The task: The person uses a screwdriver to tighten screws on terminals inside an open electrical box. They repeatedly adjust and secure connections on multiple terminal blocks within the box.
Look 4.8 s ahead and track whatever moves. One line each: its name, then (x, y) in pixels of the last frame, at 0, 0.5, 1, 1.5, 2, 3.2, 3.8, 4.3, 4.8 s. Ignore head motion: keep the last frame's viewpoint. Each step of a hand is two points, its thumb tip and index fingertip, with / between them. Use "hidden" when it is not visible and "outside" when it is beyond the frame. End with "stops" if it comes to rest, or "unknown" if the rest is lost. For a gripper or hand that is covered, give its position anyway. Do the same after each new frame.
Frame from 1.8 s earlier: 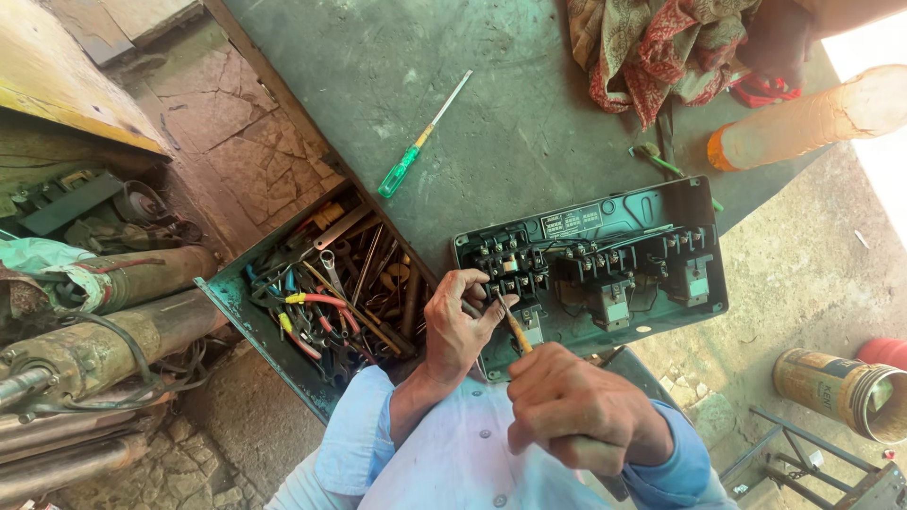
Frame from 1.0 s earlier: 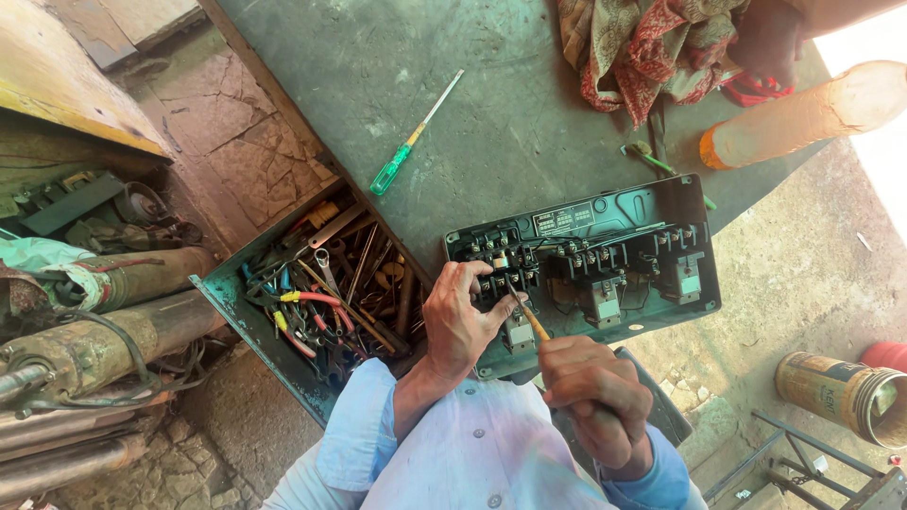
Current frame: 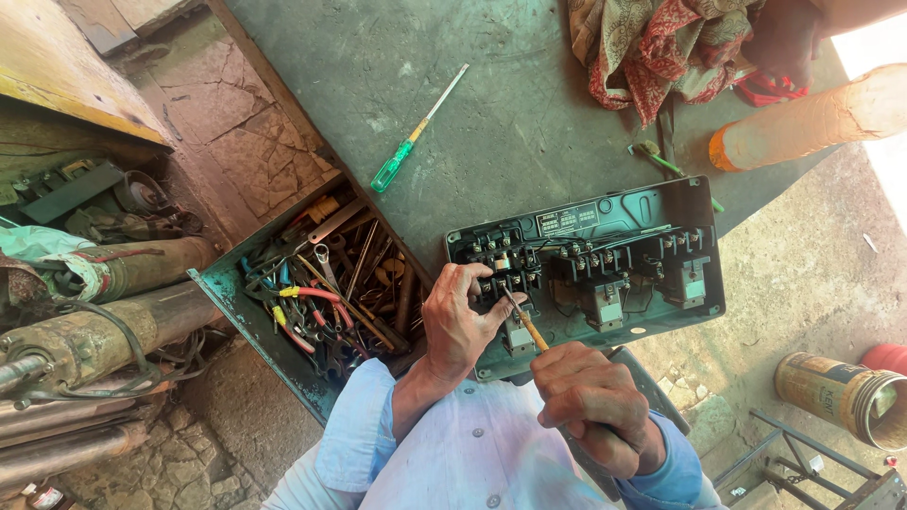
screwdriver with green handle and yellow-sleeved shaft: (543, 346) (542, 342) (541, 341) (567, 344) (570, 346) (568, 345) (555, 355) (543, 340) (542, 341)
left hand: (523, 297)/(487, 272) (523, 297)/(488, 272) (520, 296)/(486, 272) (524, 296)/(491, 271) (524, 298)/(493, 271) (515, 295)/(490, 272) (511, 296)/(488, 273) stops
right hand: (577, 429)/(558, 423) (560, 415)/(546, 418) (572, 410)/(555, 413) (644, 395)/(612, 376) (654, 399)/(616, 372) (594, 403)/(577, 348) (581, 399)/(569, 351) (546, 402)/(553, 334) (575, 397)/(551, 340)

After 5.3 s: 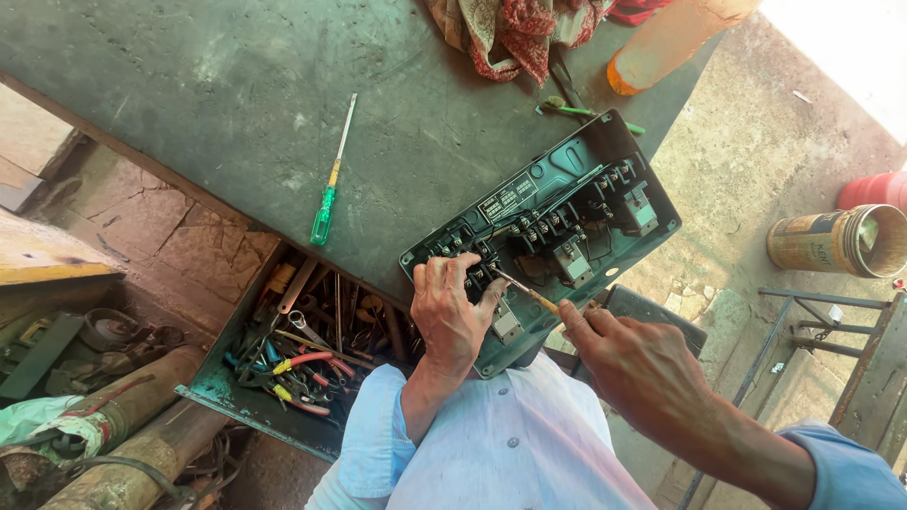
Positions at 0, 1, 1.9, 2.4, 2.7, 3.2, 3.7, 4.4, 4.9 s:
screwdriver with green handle and yellow-sleeved shaft: (558, 312) (547, 311) (541, 304) (578, 292) (591, 275) (512, 261) (482, 265) (459, 279) hidden
left hand: (507, 281)/(473, 259) (506, 286)/(472, 250) (503, 283)/(472, 249) (491, 277)/(464, 248) (452, 285)/(442, 262) (445, 293)/(451, 259) (445, 296)/(457, 257) (459, 281)/(454, 262) (450, 281)/(454, 268)
right hand: (585, 359)/(563, 305) (590, 342)/(554, 305) (590, 344)/(546, 301) (619, 339)/(583, 292) (631, 295)/(636, 255) (536, 273)/(540, 239) (499, 279)/(486, 246) (487, 317)/(477, 292) (468, 296)/(497, 294)

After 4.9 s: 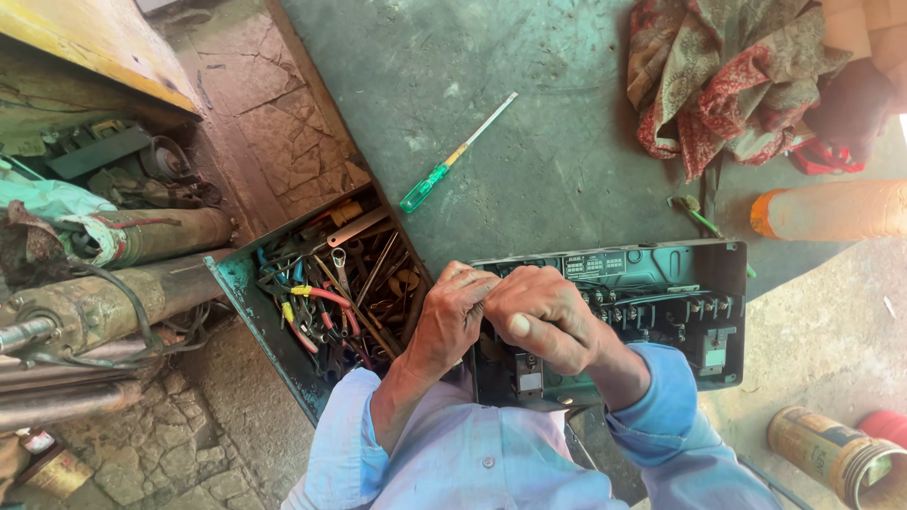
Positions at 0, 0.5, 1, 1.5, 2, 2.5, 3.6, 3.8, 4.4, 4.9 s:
screwdriver with green handle and yellow-sleeved shaft: hidden hidden hidden (527, 283) (533, 290) (535, 291) (540, 286) (556, 287) stops
left hand: (490, 295)/(501, 285) (482, 296)/(497, 283) (492, 292)/(499, 283) (516, 292)/(525, 280) (517, 290)/(523, 278) (513, 293)/(524, 278) (512, 283)/(522, 274) (516, 283)/(522, 274) (511, 283)/(518, 275) (525, 288)/(533, 278)
right hand: (516, 324)/(538, 336) (514, 314)/(531, 333) (540, 293)/(531, 332) (583, 294)/(583, 329) (597, 295)/(586, 328) (601, 300)/(592, 330) (591, 329)/(590, 351) (626, 300)/(600, 333) (584, 309)/(578, 338) (614, 299)/(600, 330)

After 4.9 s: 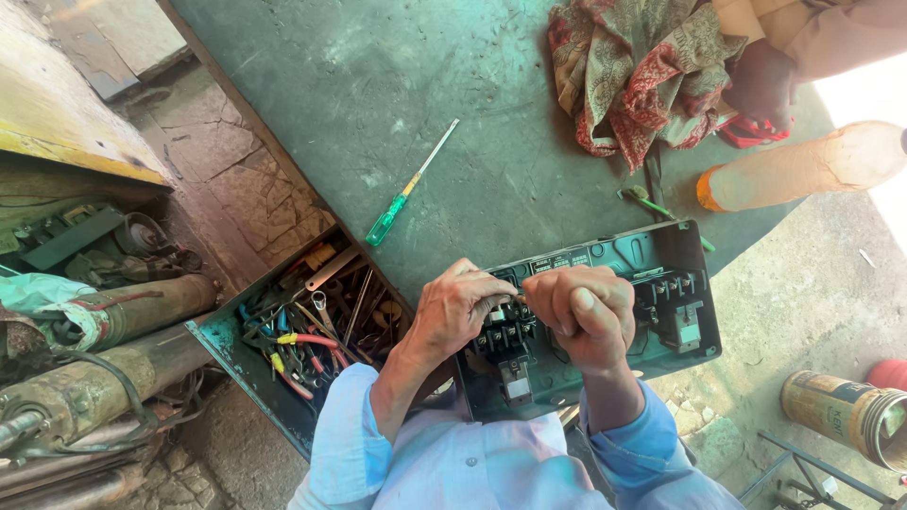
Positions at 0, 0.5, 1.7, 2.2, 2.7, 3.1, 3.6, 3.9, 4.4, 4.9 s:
screwdriver with green handle and yellow-sleeved shaft: (522, 297) (523, 294) (523, 299) (526, 300) (524, 294) (515, 287) (526, 306) (579, 330) (515, 354) (499, 350)
left hand: (505, 299)/(512, 288) (502, 296)/(512, 286) (505, 294)/(512, 284) (504, 294)/(513, 283) (504, 293)/(510, 285) (502, 289)/(508, 267) (502, 294)/(505, 278) (495, 324)/(496, 304) (467, 360)/(500, 331) (467, 357)/(495, 334)
right hand: (578, 298)/(574, 328) (578, 299)/(569, 327) (587, 334)/(585, 351) (574, 348)/(550, 360) (577, 319)/(550, 330) (559, 310)/(534, 318) (582, 305)/(551, 301) (643, 337)/(630, 341) (576, 390)/(547, 386) (551, 391)/(524, 397)

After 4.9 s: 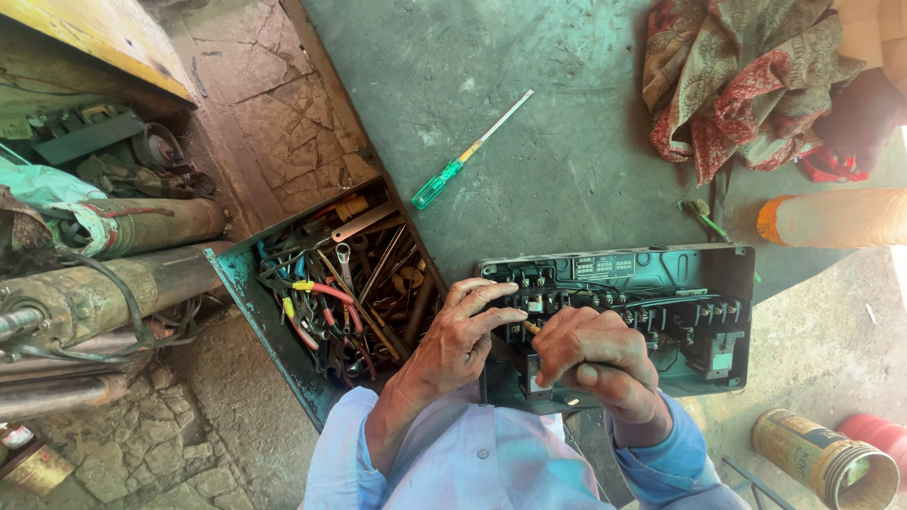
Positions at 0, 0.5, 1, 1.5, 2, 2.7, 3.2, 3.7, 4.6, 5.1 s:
screwdriver with green handle and yellow-sleeved shaft: (536, 330) (520, 328) (511, 322) (510, 322) (508, 318) (572, 340) (555, 329) (542, 332) hidden hidden
left hand: (483, 334)/(519, 317) (489, 325)/(511, 297) (490, 317)/(502, 289) (479, 315)/(499, 285) (474, 320)/(504, 287) (484, 317)/(512, 292) (486, 318)/(512, 289) (498, 326)/(515, 309) (525, 333)/(524, 321) (527, 328)/(532, 314)
right hand: (587, 382)/(551, 383) (559, 402)/(545, 411) (556, 384)/(532, 395) (555, 379)/(527, 391) (542, 382)/(516, 386) (654, 393)/(612, 398) (618, 395)/(580, 383) (593, 388)/(561, 393) (554, 388)/(551, 387) (556, 376)/(546, 383)

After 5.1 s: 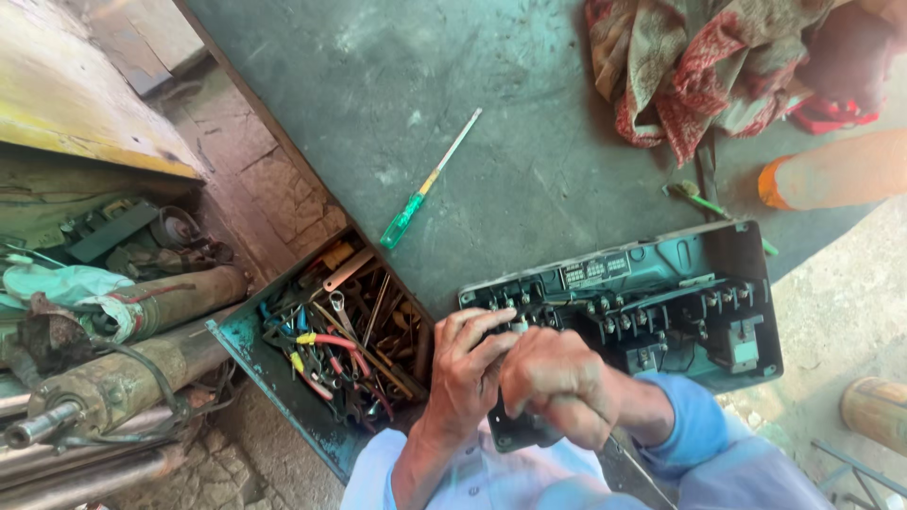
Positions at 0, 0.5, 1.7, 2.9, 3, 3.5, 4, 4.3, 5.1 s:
screwdriver with green handle and yellow-sleeved shaft: hidden (535, 349) (529, 348) hidden hidden (561, 368) (553, 354) (546, 349) hidden
left hand: (514, 349)/(516, 334) (502, 343)/(511, 324) (500, 342)/(511, 324) (515, 352)/(517, 345) (513, 348)/(516, 341) (511, 345)/(527, 331) (503, 341)/(527, 326) (510, 339)/(528, 328) (534, 353)/(537, 343)
right hand: (540, 403)/(527, 413) (600, 395)/(578, 407) (584, 411)/(559, 414) (537, 402)/(520, 411) (529, 392)/(513, 400) (646, 410)/(612, 421) (615, 392)/(585, 392) (603, 385)/(575, 386) (565, 392)/(553, 405)

